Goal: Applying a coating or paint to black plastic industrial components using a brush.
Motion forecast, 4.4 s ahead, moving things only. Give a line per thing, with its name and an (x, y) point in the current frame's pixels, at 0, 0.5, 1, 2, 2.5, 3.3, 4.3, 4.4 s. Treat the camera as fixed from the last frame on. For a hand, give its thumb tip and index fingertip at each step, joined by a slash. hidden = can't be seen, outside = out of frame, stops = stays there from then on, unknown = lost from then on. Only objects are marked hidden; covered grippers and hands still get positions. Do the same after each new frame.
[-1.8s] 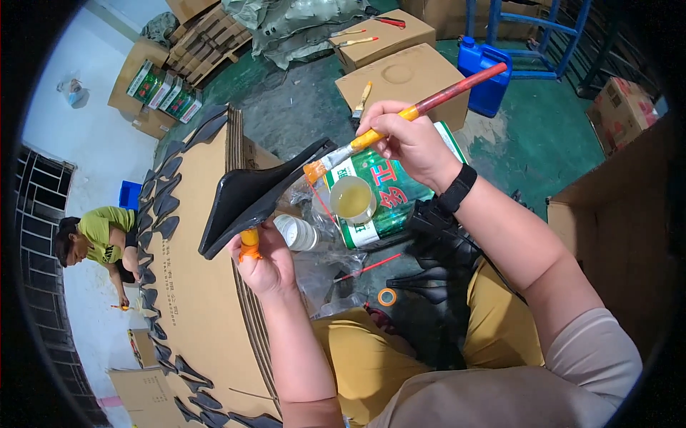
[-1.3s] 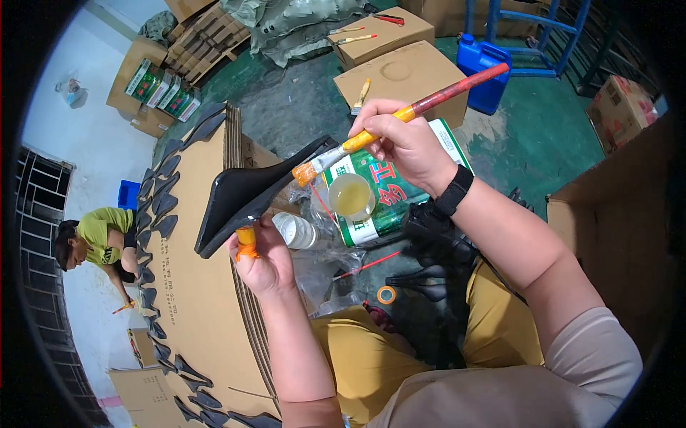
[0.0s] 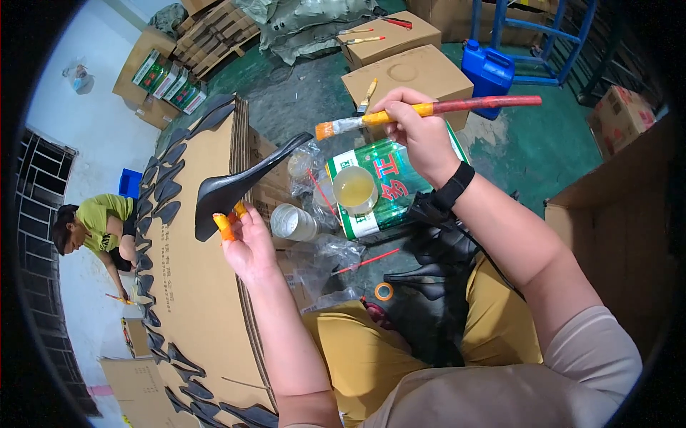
red and yellow paintbrush: (424, 109) (428, 123) (435, 119) (335, 171) (328, 178) (392, 117) (409, 87) (410, 84)
black V-shaped shoe piece: (236, 185) (238, 185) (240, 183) (308, 153) (306, 193) (237, 218) (291, 171) (291, 170)
left hand: (218, 221)/(220, 209) (219, 220)/(223, 210) (221, 218)/(224, 208) (326, 164)/(281, 155) (273, 223)/(206, 196) (230, 237)/(200, 219) (287, 195)/(271, 181) (290, 194)/(274, 179)
right hand: (389, 104)/(380, 115) (377, 122)/(372, 130) (386, 121)/(381, 128) (306, 169)/(336, 144) (315, 179)/(326, 149) (348, 119)/(347, 136) (376, 97)/(372, 110) (377, 94)/(372, 107)

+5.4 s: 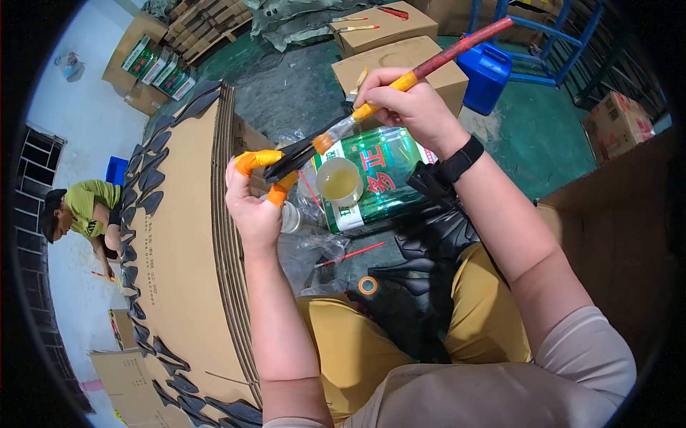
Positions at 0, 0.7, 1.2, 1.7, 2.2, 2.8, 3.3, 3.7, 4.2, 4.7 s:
red and yellow paintbrush: (411, 78) (419, 73) (409, 70) (417, 67) (349, 132) (387, 95) (392, 108) (402, 97) (415, 103) (429, 85)
black V-shaped shoe piece: (298, 156) (276, 165) (265, 174) (253, 178) (241, 183) (266, 174) (268, 175) (268, 177) (254, 185) (238, 197)
left hand: (293, 176)/(275, 161) (261, 186)/(239, 171) (249, 197)/(226, 182) (230, 210)/(205, 190) (210, 205)/(198, 185) (226, 188)/(222, 173) (226, 183)/(227, 174) (227, 187)/(225, 176) (211, 198)/(210, 187) (196, 218)/(188, 198)
right hand: (364, 97)/(361, 106) (380, 84)/(378, 95) (361, 87)/(358, 101) (377, 86)/(378, 94) (333, 167)/(339, 160) (334, 113)/(335, 126) (331, 130)/(335, 135) (350, 119)/(351, 127) (367, 125)/(368, 131) (394, 93)/(385, 108)

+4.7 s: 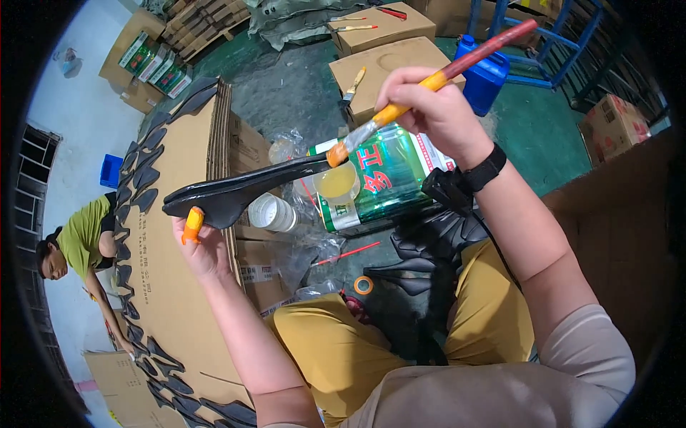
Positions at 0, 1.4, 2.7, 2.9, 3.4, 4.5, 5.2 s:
red and yellow paintbrush: (434, 81) (346, 132) (379, 81) (406, 65) (423, 60) (431, 55) (547, 153)
black V-shaped shoe piece: (236, 193) (242, 192) (297, 212) (305, 211) (308, 208) (298, 195) (290, 124)
left hand: (192, 213)/(184, 193) (217, 231)/(194, 212) (292, 252)/(294, 249) (299, 253)/(299, 252) (301, 255)/(302, 254) (252, 235)/(255, 235) (296, 156)/(287, 144)
right hand: (398, 89)/(389, 103) (328, 163)/(338, 157) (357, 96)/(355, 113) (377, 81)/(374, 95) (395, 74)/(391, 88) (398, 91)/(399, 92) (531, 97)/(518, 101)

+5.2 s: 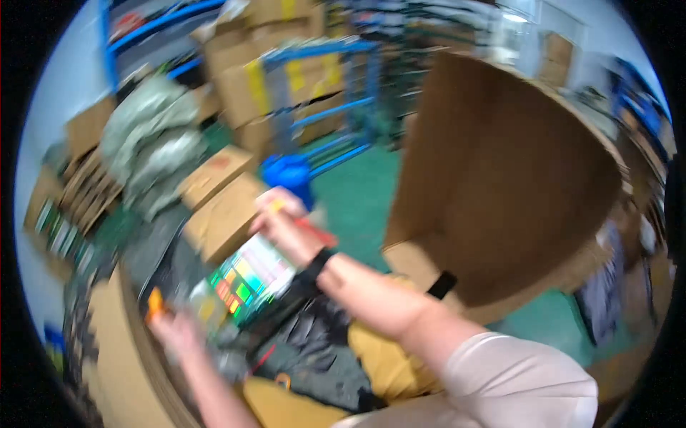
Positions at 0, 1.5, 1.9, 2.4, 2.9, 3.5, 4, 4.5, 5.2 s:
red and yellow paintbrush: (298, 221) (275, 229) (256, 265) (259, 279) (268, 279) (253, 212) (195, 270) (196, 276) (224, 281)
black V-shaped shoe piece: (161, 280) (245, 247) (237, 282) (244, 287) (248, 289) (245, 300) stops
left hand: (171, 301)/(165, 295) (199, 306)/(179, 284) (220, 330)/(218, 316) (242, 339)/(241, 330) (249, 326)/(249, 317) (240, 324)/(241, 322) (267, 357)/(267, 355) (261, 360)/(259, 354) (263, 360)/(262, 347)
right hand: (263, 198)/(262, 205) (262, 241)/(269, 227) (252, 275)/(251, 260) (262, 279)/(259, 264) (271, 280)/(265, 268) (231, 221)/(230, 229) (191, 295)/(197, 291) (195, 303)/(203, 295) (208, 300)/(209, 298)

